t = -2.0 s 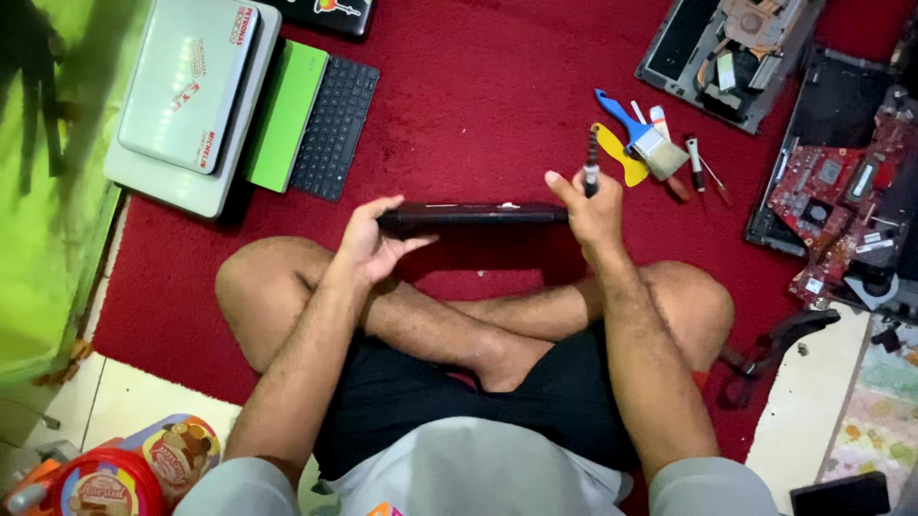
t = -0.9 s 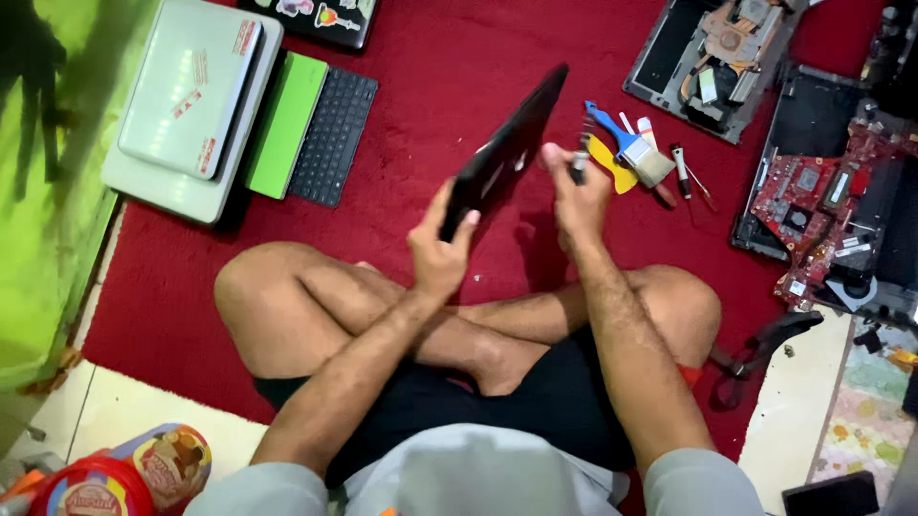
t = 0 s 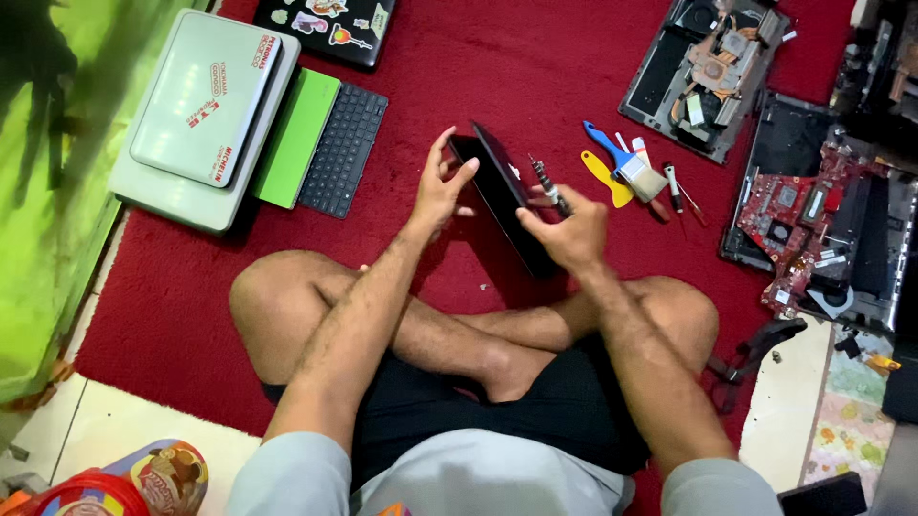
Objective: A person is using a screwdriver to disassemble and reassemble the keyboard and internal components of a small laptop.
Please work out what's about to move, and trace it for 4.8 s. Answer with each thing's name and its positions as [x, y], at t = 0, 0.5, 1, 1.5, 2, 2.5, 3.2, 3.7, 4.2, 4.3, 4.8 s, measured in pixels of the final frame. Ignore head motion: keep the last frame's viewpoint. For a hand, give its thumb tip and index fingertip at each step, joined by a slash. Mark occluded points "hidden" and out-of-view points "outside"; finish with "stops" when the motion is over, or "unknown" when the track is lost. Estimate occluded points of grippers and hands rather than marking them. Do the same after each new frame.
small black HP laptop: [505, 198] [510, 169] [496, 155] [503, 144] stops
black and silver screwdriver: [551, 191] [565, 80] [551, 44] [593, 182] [564, 169] [562, 170] [511, 196] [505, 192] [519, 177] [501, 172] [449, 160]
left hand: [479, 161]/[452, 127] [461, 246]/[443, 238] [460, 251]/[416, 240] [387, 195]/[386, 189] [390, 197]/[385, 194] [376, 178]/[372, 185] [466, 205]/[466, 196] [467, 198]/[468, 192] [429, 167]/[435, 171] [425, 198]/[428, 197] [432, 217]/[429, 214]
right hand: [519, 212]/[529, 188] [564, 92]/[573, 97] [526, 58]/[546, 43] [574, 204]/[586, 182] [555, 191]/[562, 168] [555, 189]/[562, 166] [524, 191]/[524, 186] [520, 192]/[523, 185] [519, 176]/[520, 172] [508, 169]/[510, 165] [449, 155]/[449, 153]

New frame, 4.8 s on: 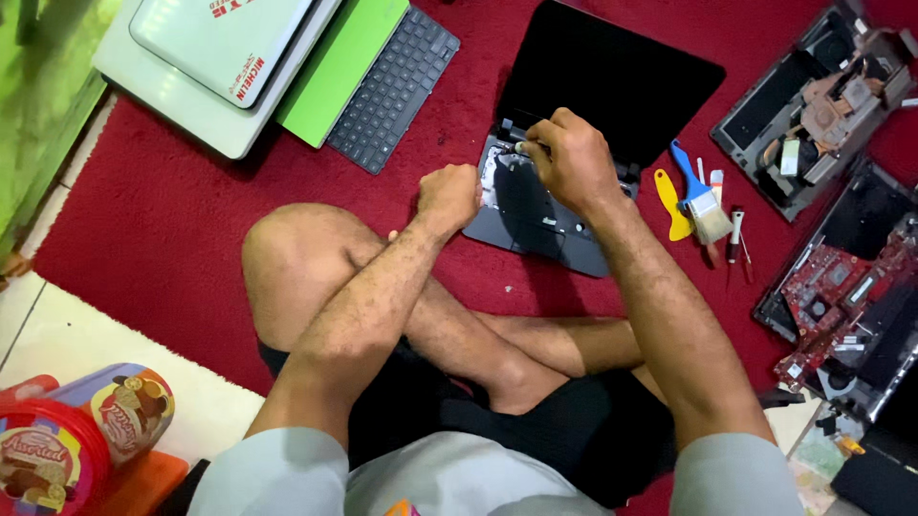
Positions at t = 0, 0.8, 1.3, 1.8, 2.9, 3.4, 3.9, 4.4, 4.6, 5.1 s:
black and silver screwdriver: [525, 148] [504, 147] [506, 140] [501, 140] [515, 144] [507, 145] stops
left hand: [477, 197]/[474, 191] [442, 146]/[449, 153] [432, 134]/[438, 136] [447, 107]/[437, 109] [489, 155]/[480, 171] [485, 148]/[478, 157] [487, 153]/[480, 159] [501, 210]/[500, 178] [499, 209]/[504, 170] [505, 210]/[493, 209]
right hand: [528, 142]/[528, 139] [495, 129]/[513, 131] [507, 140]/[485, 103] [499, 133]/[508, 127] [512, 142]/[520, 131] [505, 146]/[514, 135] [505, 140]/[517, 137] [500, 136]/[515, 134] [506, 144]/[518, 135] [499, 135]/[513, 130]

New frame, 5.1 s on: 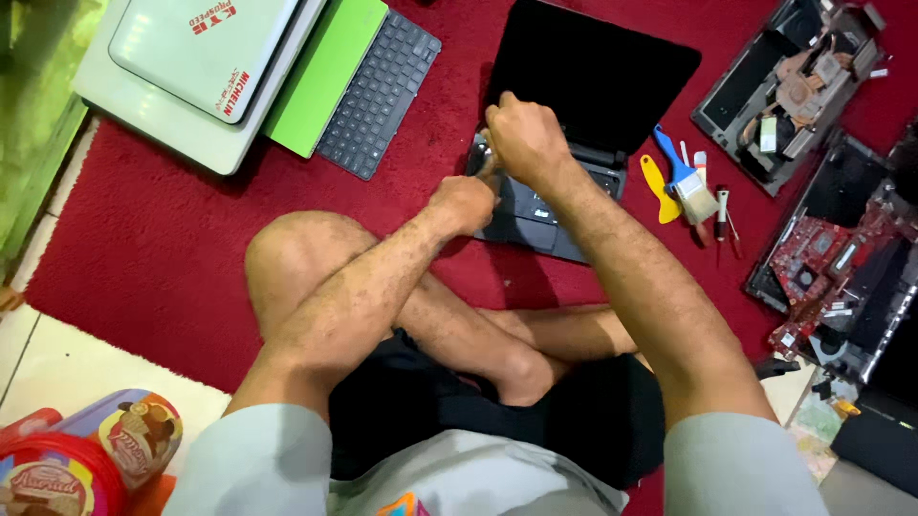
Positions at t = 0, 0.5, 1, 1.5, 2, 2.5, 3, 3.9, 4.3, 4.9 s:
black and silver screwdriver: [486, 140] [487, 145] [480, 143] [486, 141] [492, 138] [498, 135] [494, 134] [552, 137] [535, 127] [523, 147]
left hand: [495, 204]/[483, 204] [493, 202]/[483, 198] [493, 209]/[478, 205] [490, 208]/[477, 202] [485, 207]/[471, 198] [494, 204]/[486, 198] [491, 195]/[484, 190] [447, 143]/[450, 142] [485, 104]/[485, 126] [418, 108]/[415, 119]
right hand: [484, 130]/[497, 124] [481, 130]/[502, 125] [482, 134]/[488, 129] [475, 178]/[471, 115] [488, 137]/[486, 126] [497, 135]/[504, 129] [489, 126]/[502, 121] [572, 125]/[570, 130] [555, 117]/[552, 123] [541, 138]/[543, 142]

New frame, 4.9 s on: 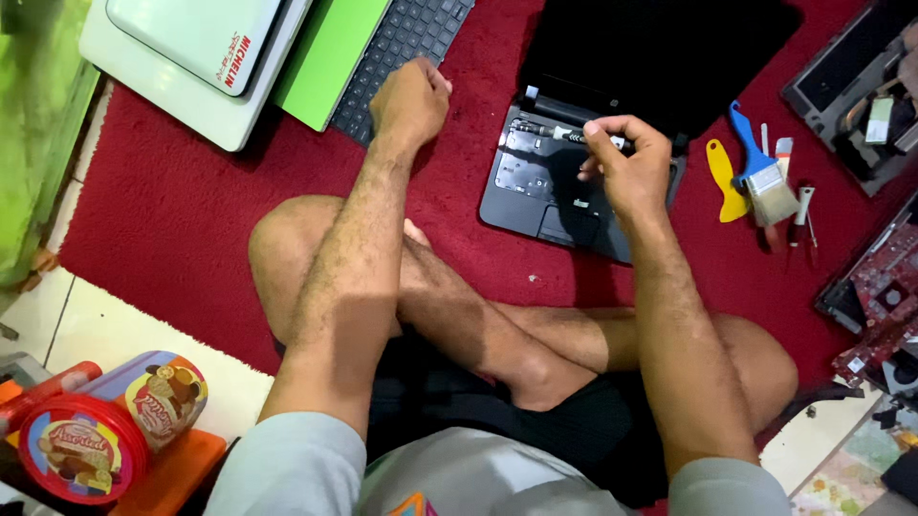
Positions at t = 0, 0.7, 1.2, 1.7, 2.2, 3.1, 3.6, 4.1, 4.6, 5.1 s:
black and silver screwdriver: [565, 135] [565, 146] [576, 138] [583, 117] [578, 118] [550, 124] [518, 118] [524, 120] stops
left hand: [446, 82]/[443, 94] [446, 137]/[431, 123] [469, 129]/[461, 128] [523, 117]/[520, 111] [522, 115]/[529, 112] [472, 96]/[486, 88] [439, 112]/[440, 112] [445, 117]/[446, 112] [458, 108]/[465, 112] [475, 77]/[470, 91]
right hand: [587, 126]/[589, 130] [580, 138]/[582, 140] [600, 135]/[600, 134] [591, 119]/[603, 108] [586, 126]/[598, 106] [552, 119]/[553, 111] [527, 118]/[511, 84] [529, 121]/[522, 94] [517, 111]/[532, 109] [538, 128]/[505, 69]

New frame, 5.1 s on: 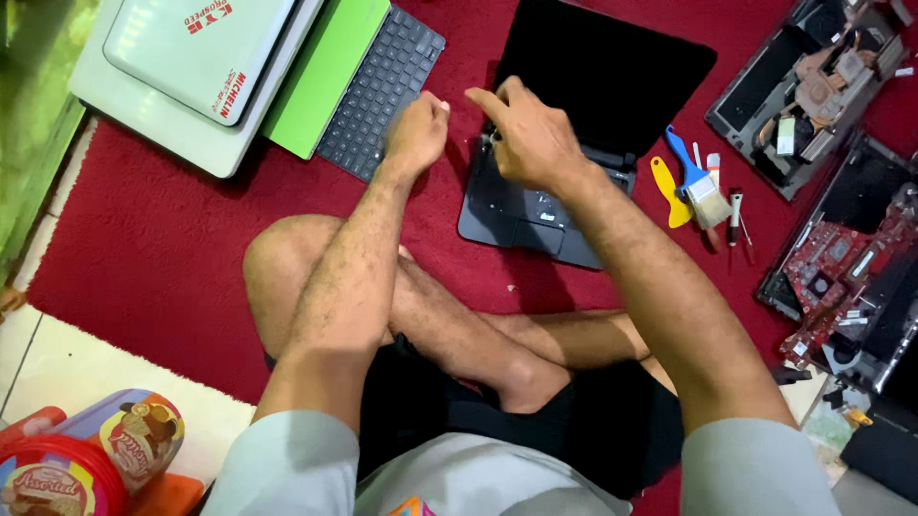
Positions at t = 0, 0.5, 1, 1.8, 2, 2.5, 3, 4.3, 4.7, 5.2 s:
black and silver screwdriver: [492, 138] [487, 138] [560, 144] [558, 150] [554, 152] [508, 179] [476, 172] [491, 172] [480, 171] [475, 168]
left hand: [444, 102]/[440, 115] [465, 116]/[460, 133] [506, 144]/[508, 139] [506, 149]/[505, 148] [505, 153]/[505, 151] [429, 119]/[426, 126] [427, 140]/[428, 132] [443, 133]/[443, 131] [439, 113]/[442, 110] [465, 136]/[482, 130]
right hand: [504, 141]/[472, 92] [489, 134]/[501, 127] [572, 139]/[576, 134] [570, 152]/[574, 138] [562, 156]/[563, 142] [500, 180]/[507, 170] [484, 173]/[482, 169] [490, 177]/[471, 142] [478, 170]/[486, 165] [489, 183]/[468, 164]

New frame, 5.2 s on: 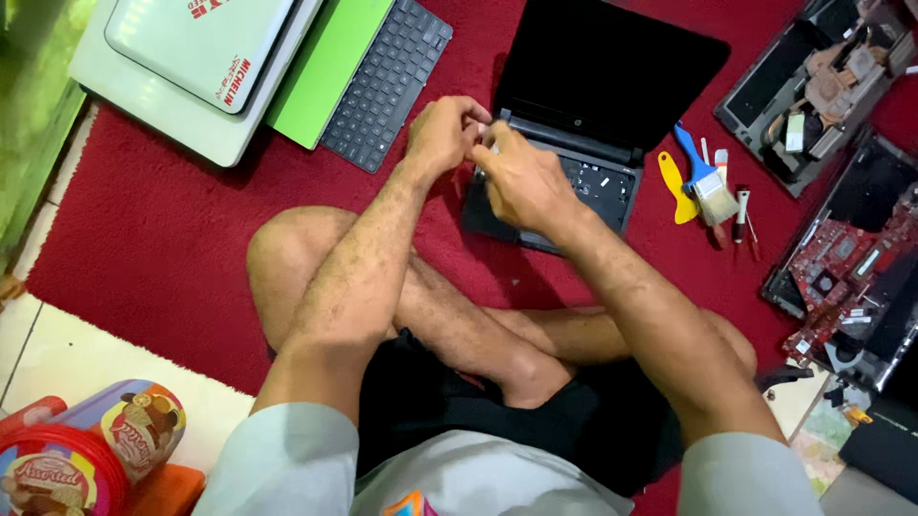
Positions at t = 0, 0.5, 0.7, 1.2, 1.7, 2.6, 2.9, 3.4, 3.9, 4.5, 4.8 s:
black and silver screwdriver: [482, 161] [501, 171] [547, 133] [555, 129] [552, 135] [517, 130] [519, 133] [519, 128] [512, 130] [516, 131] [523, 135]
left hand: [471, 128]/[488, 123] [481, 125]/[492, 122] [502, 128]/[506, 114] [505, 129]/[512, 113] [508, 145]/[514, 132] [436, 139]/[434, 124] [434, 128]/[428, 128] [459, 108]/[443, 120] [497, 131]/[488, 140] [503, 143]/[486, 152] [502, 132]/[485, 152]
right hand: [496, 176]/[475, 156] [498, 175]/[503, 167] [554, 130]/[559, 123] [564, 128]/[568, 120] [554, 130]/[563, 124] [514, 132]/[519, 113] [517, 134]/[516, 111] [531, 135]/[496, 87] [514, 120]/[520, 115] [522, 135]/[508, 100] [528, 135]/[531, 128]

